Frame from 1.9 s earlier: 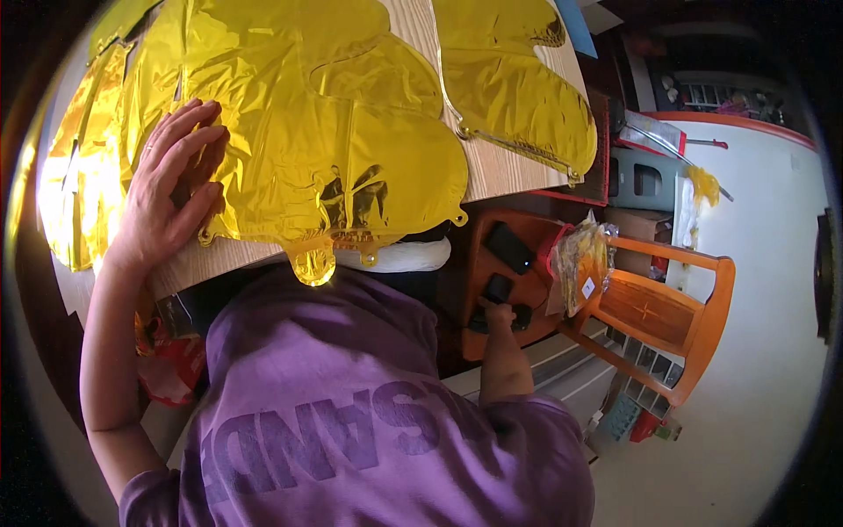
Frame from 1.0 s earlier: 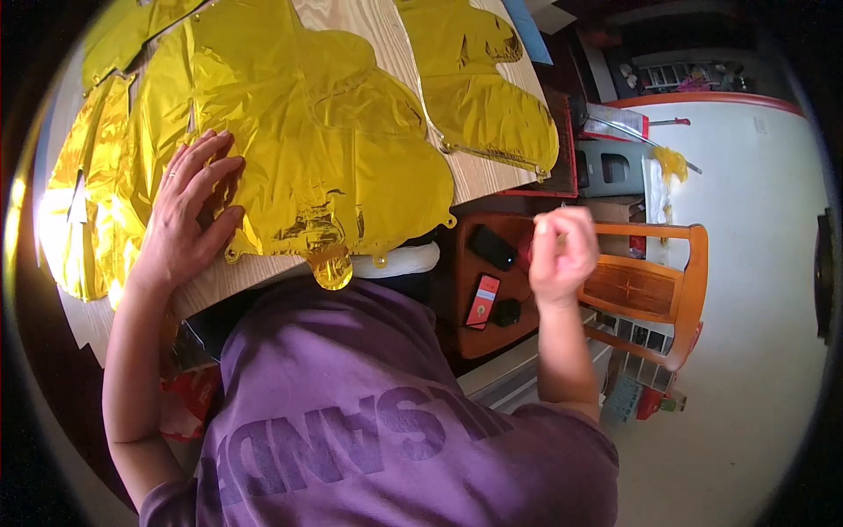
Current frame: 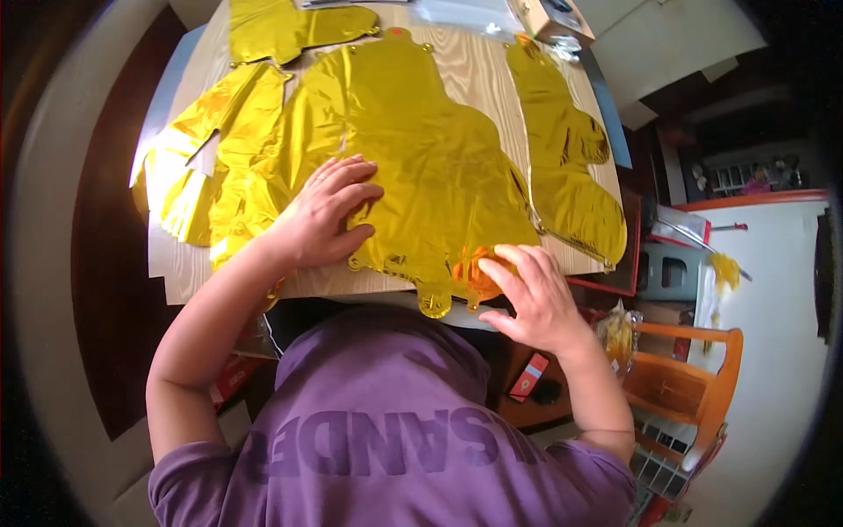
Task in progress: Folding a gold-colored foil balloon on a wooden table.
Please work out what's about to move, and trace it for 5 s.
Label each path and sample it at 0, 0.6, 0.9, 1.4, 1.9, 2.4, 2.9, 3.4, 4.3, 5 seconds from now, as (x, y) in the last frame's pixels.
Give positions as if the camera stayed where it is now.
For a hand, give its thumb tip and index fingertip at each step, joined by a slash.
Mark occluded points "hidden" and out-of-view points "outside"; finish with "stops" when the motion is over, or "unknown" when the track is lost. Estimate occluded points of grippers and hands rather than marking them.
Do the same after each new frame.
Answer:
gold L-shaped foil balloon: (411, 178) (406, 185) (406, 185) (409, 183) (398, 187) (397, 182) (389, 192) (383, 184) (371, 187) (376, 186)
left hand: (362, 229)/(377, 188) (337, 222)/(349, 188) (328, 248)/(337, 211) (333, 252)/(342, 216) (371, 286)/(380, 262) (365, 276)/(378, 261) (353, 282)/(365, 269) (365, 278)/(377, 262) (346, 289)/(358, 271) (357, 295)/(363, 267)
right hand: (489, 315)/(487, 263) (466, 316)/(457, 277) (449, 301)/(433, 269) (459, 298)/(440, 278) (447, 304)/(432, 284) (541, 301)/(521, 304) (463, 306)/(469, 306) (487, 266)/(489, 271) (480, 296)/(488, 284) (492, 288)/(497, 277)

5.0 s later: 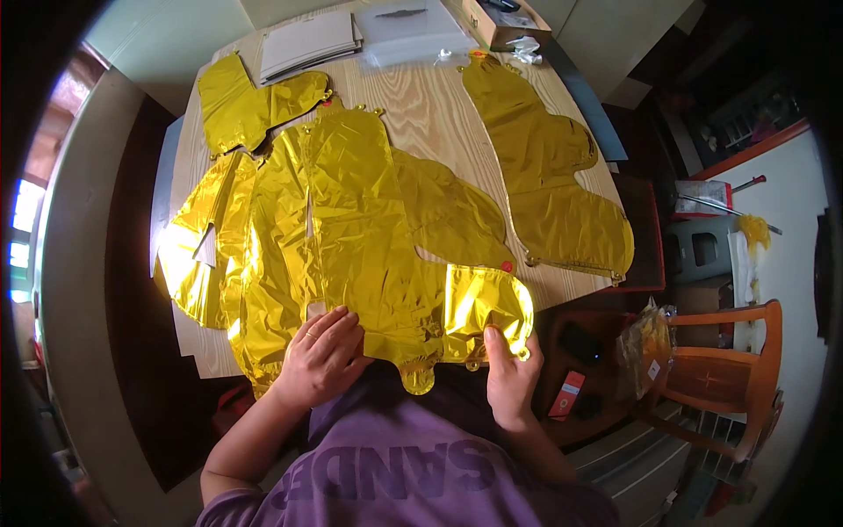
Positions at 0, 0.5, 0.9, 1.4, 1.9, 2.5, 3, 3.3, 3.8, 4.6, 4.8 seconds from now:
gold L-shaped foil balloon: (366, 248) (373, 239) (370, 234) (375, 231) (384, 231) (379, 230) (381, 228) (380, 227) (377, 225) stops
left hand: (361, 355)/(359, 331) (365, 313)/(363, 274) (375, 288)/(377, 240) (375, 288)/(379, 238) (382, 289)/(386, 238) (399, 303)/(413, 263) (399, 302)/(414, 261) (400, 306)/(414, 262) (403, 306)/(419, 260) (395, 308)/(411, 253) (394, 313)/(414, 259)
right hand: (490, 330)/(495, 318) (497, 311)/(504, 303) (498, 317)/(509, 300) (497, 322)/(522, 299) (506, 317)/(525, 295) (500, 316)/(513, 300) (504, 315)/(513, 299) (500, 315)/(512, 303) (489, 320)/(507, 306) (409, 346)/(397, 318) (421, 362)/(412, 329)

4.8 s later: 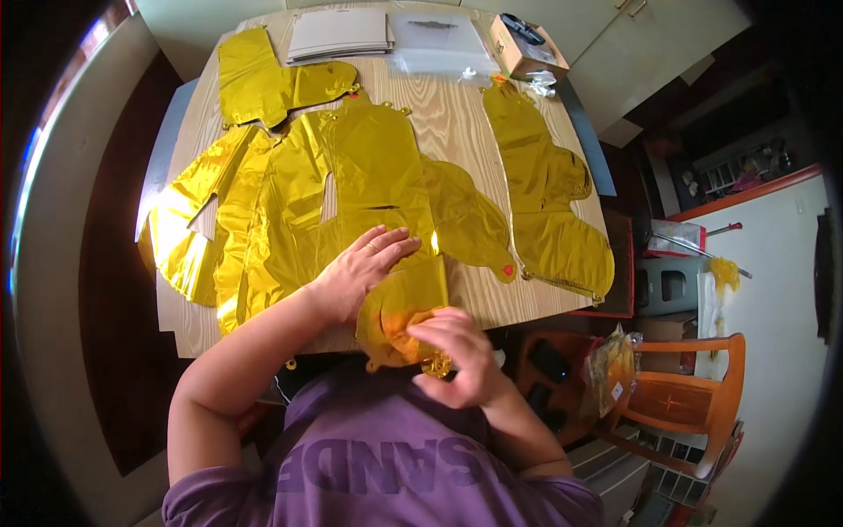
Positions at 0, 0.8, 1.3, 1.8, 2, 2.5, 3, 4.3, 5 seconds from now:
left hand: (393, 310)/(418, 259) (396, 315)/(419, 254) (396, 316)/(417, 258) (389, 315)/(417, 254) (391, 316)/(416, 259) (394, 311)/(417, 262) (387, 310)/(423, 257) (382, 286)/(406, 250) (383, 283)/(411, 254)
right hand: (422, 357)/(420, 324) (444, 309)/(445, 267) (449, 307)/(449, 271) (441, 304)/(442, 262) (439, 306)/(441, 261) (441, 304)/(442, 261) (433, 326)/(441, 283) (426, 311)/(429, 284) (432, 318)/(435, 285)

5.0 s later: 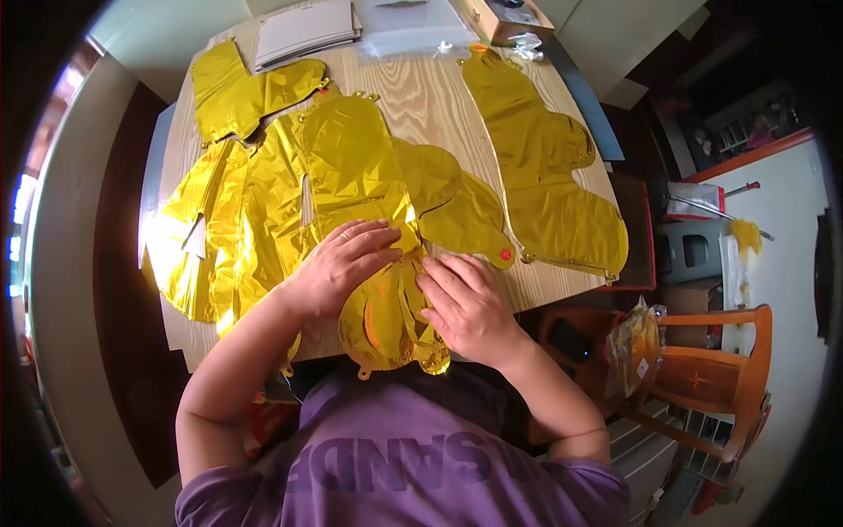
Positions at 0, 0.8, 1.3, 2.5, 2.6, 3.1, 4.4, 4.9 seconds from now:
gold L-shaped foil balloon: (365, 216) (368, 210) (370, 203) (364, 216) (370, 221) (371, 223) (381, 227) (384, 225)
left hand: (372, 282)/(398, 248) (389, 252)/(416, 231) (391, 253)/(417, 230) (347, 261)/(360, 237) (346, 262)/(358, 240) (345, 263)/(358, 240) (351, 310)/(360, 266) (364, 320)/(366, 263)
right hand: (427, 313)/(426, 278) (435, 302)/(427, 266) (445, 303)/(438, 278) (404, 373)/(414, 316) (396, 364)/(399, 317) (429, 359)/(450, 330) (486, 320)/(480, 310) (478, 324)/(469, 327)

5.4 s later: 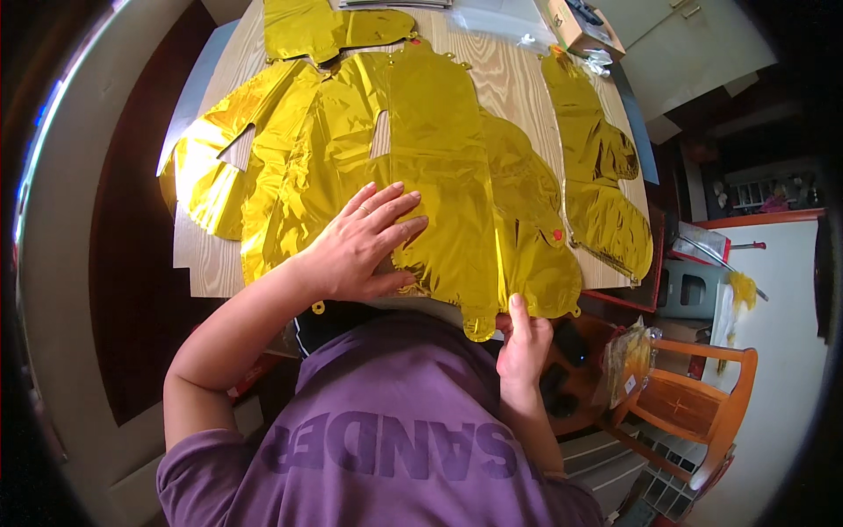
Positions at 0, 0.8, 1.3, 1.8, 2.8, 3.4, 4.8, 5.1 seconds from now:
left hand: (403, 278)/(425, 219) (435, 257)/(460, 219) (430, 258)/(455, 221) (428, 254)/(454, 216) (436, 250)/(473, 219) (441, 252)/(468, 222) (454, 244)/(479, 215) (456, 246)/(482, 214)
right hand: (518, 295)/(506, 295) (516, 300)/(508, 294) (511, 304)/(506, 297) (513, 302)/(505, 298) (513, 305)/(514, 301) (473, 303)/(496, 287) (510, 293)/(522, 286) (507, 292)/(515, 290)

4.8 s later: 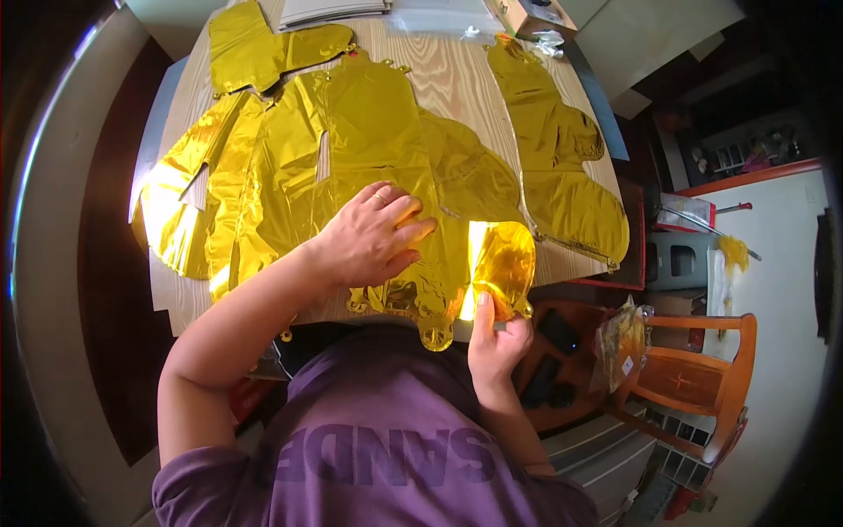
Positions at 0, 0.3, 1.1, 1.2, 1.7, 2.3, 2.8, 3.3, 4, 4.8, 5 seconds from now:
left hand: (414, 254)/(435, 222) (416, 256)/(437, 220) (387, 258)/(438, 213) (388, 259)/(440, 213) (388, 248)/(439, 211) (388, 250)/(438, 213) (392, 249)/(438, 215) (391, 250)/(439, 217) (415, 238)/(440, 217) (422, 257)/(449, 234) (420, 259)/(446, 239)
right hand: (479, 297)/(490, 288) (473, 297)/(480, 294) (426, 314)/(425, 299) (419, 324)/(415, 301) (462, 281)/(451, 256) (457, 291)/(451, 257) (451, 288)/(440, 250) (445, 291)/(441, 253) (446, 297)/(437, 256) (458, 302)/(441, 281) (454, 304)/(442, 282)

